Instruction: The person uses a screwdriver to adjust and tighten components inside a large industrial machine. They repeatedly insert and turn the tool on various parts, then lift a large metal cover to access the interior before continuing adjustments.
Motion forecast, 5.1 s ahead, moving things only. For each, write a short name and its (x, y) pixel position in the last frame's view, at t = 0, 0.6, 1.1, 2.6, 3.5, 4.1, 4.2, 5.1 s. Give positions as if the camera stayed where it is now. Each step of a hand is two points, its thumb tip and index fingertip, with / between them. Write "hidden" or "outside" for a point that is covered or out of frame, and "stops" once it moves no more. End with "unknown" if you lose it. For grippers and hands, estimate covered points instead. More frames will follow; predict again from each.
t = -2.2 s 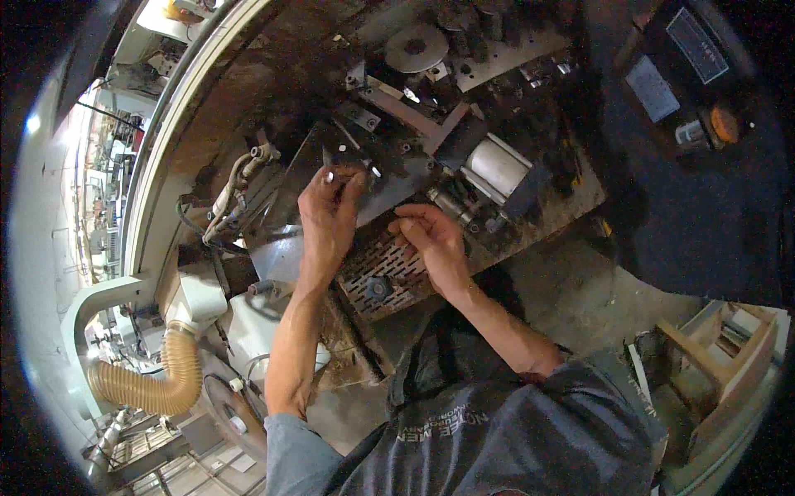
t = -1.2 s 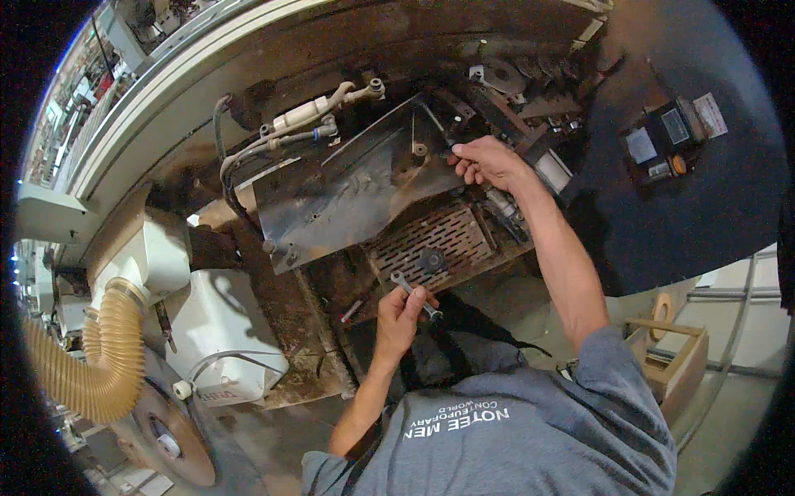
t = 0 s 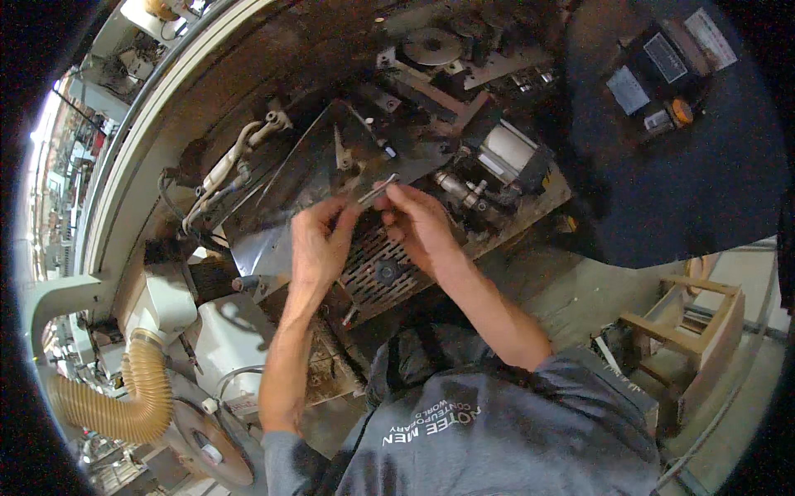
silver open-end wrench: (375, 192) (351, 160) hidden (333, 158) hidden hidden hidden hidden
left hand: (354, 210)/(354, 208) (340, 164)/(342, 157) (330, 157)/(336, 149) (313, 186)/(307, 187) (439, 293)/(438, 287) (502, 276)/(500, 267) (527, 263)/(524, 249) (376, 222)/(375, 205)
right hand: (394, 190)/(381, 190) (377, 205)/(365, 207) (370, 249)/(361, 247) (432, 267)/(422, 256) (514, 152)/(517, 147) (553, 155)/(549, 150) (567, 181)/(564, 172) (404, 194)/(400, 191)

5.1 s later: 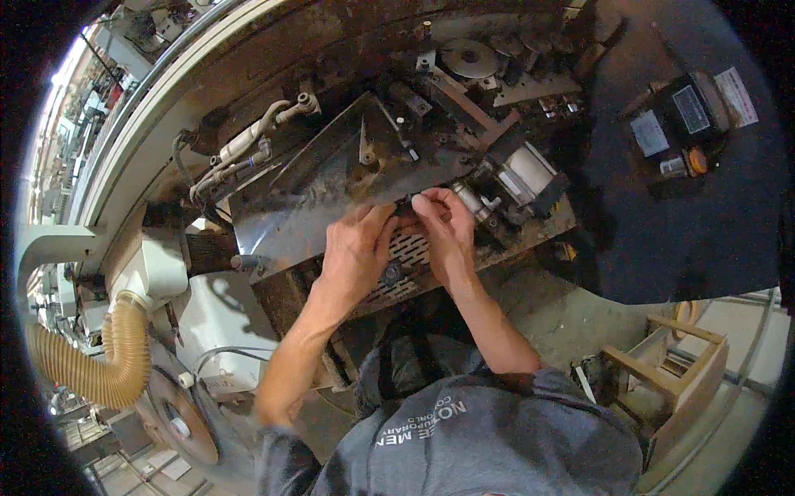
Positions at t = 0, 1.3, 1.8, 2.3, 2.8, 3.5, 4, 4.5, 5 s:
small black hand tool: (402, 206) (412, 173) (449, 155) (400, 154) (417, 198) (368, 208) (445, 151) stops
left hand: (389, 221)/(392, 204) (404, 180)/(396, 173) (426, 146)/(428, 135) (387, 177)/(395, 172) (407, 212)/(399, 210) (380, 208)/(373, 201) (435, 152)/(427, 130) (446, 155)/(453, 136) (445, 149)/(456, 133)
right hand: (421, 199)/(417, 195) (421, 184)/(416, 181) (437, 201)/(428, 198) (437, 198)/(427, 194) (430, 172)/(429, 167) (421, 156)/(428, 152) (421, 168)/(426, 162) (427, 167)/(429, 166) (424, 166)/(418, 169)

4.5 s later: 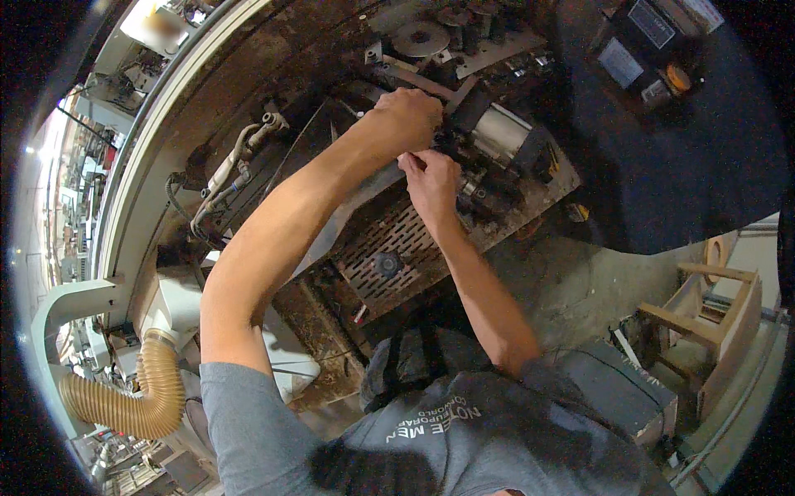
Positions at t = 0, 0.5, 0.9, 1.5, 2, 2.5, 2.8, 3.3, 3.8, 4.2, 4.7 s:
small black hand tool: (417, 133) (419, 133) (420, 133) (397, 161) (397, 168) (298, 231) (290, 225) (293, 223) (293, 225) (294, 223) (296, 218)
left hand: (417, 137)/(422, 117) (415, 131)/(423, 114) (404, 145)/(399, 127) (384, 175)/(382, 166) (392, 181)/(384, 184) (305, 248)/(299, 253) (293, 239)/(286, 244) (296, 237)/(290, 239) (300, 239)/(292, 241) stops
right hand: (402, 153)/(405, 152) (398, 153)/(395, 157) (396, 159)/(395, 159) (395, 164)/(399, 146) (395, 144)/(408, 147) (398, 144)/(409, 134) stops

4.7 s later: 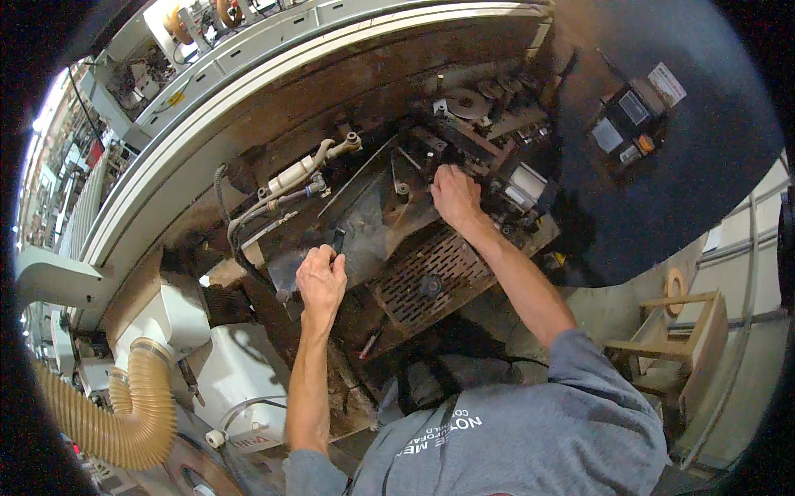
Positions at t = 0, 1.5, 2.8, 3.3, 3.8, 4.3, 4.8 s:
small black hand tool: (337, 242) (337, 263) (343, 254) (346, 254) (347, 252) (343, 248) (343, 265)
metal guide rod with black block: (420, 169) (422, 158) (425, 154) (426, 154) (424, 152) (425, 170) (426, 176)
right hand: (430, 188)/(444, 178) (423, 172)/(439, 163) (445, 170)/(448, 193) (431, 172)/(452, 165) (428, 166)/(438, 164) (426, 182)/(442, 181) (438, 196)/(445, 184)

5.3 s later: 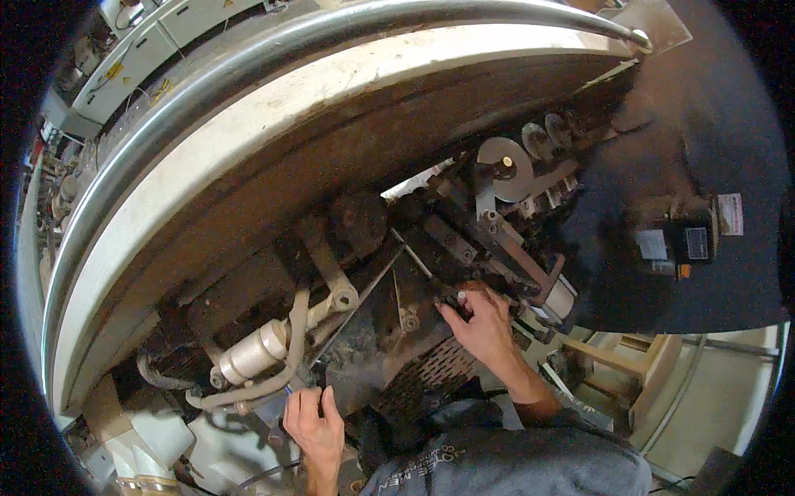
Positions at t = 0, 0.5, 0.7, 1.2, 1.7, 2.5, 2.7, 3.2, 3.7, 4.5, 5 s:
small black hand tool: (316, 377) hidden hidden hidden (317, 370) (362, 361) stops
metal guide rod with black block: (430, 275) (431, 277) (433, 275) (429, 276) (430, 273) (430, 264) (427, 258) (443, 241) (441, 254) (436, 281) (436, 281)
brown edge banding strip: (259, 479) (259, 479) (259, 479) (259, 479) (259, 479) (259, 479) (259, 479) (328, 466) (294, 427) (366, 426) (349, 342)
left hand: (329, 393)/(321, 394) (331, 401)/(323, 399) (332, 401)/(323, 400) (332, 393)/(324, 394) (326, 388)/(319, 387) (359, 374)/(352, 376) (354, 366)/(346, 369) (352, 452)/(344, 451) (343, 437)/(344, 437) (323, 488)/(320, 484) (223, 455)/(214, 446)
right hand: (444, 304)/(457, 291) (454, 311)/(462, 295) (454, 313)/(462, 296) (447, 312)/(459, 299) (446, 303)/(460, 289) (430, 271)/(448, 252) (428, 269)/(444, 253) (449, 255)/(464, 229) (394, 445)/(384, 429) (473, 428)/(457, 427) (503, 354)/(490, 345)

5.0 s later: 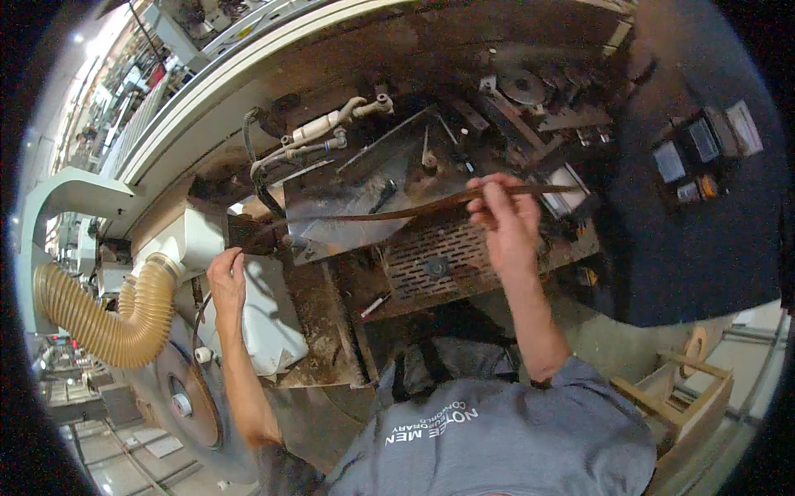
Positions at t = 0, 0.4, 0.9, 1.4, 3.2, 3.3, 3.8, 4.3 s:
brown edge banding strip: (391, 215) (355, 199) (362, 197) (359, 199) (382, 167) (384, 165) (392, 163) (397, 155)
left hand: (240, 260)/(238, 252) (346, 220)/(347, 193) (337, 212)/(337, 212) (345, 207)/(345, 212) (372, 194)/(364, 198) (372, 192)/(367, 195) (379, 177)/(371, 189) (387, 167)/(376, 180)
right hand: (494, 186)/(486, 181) (385, 191)/(377, 190) (393, 220)/(390, 208) (550, 284)/(555, 284) (376, 170)/(409, 147) (378, 169)/(410, 145) (458, 163)/(473, 152) (456, 151)/(471, 143)

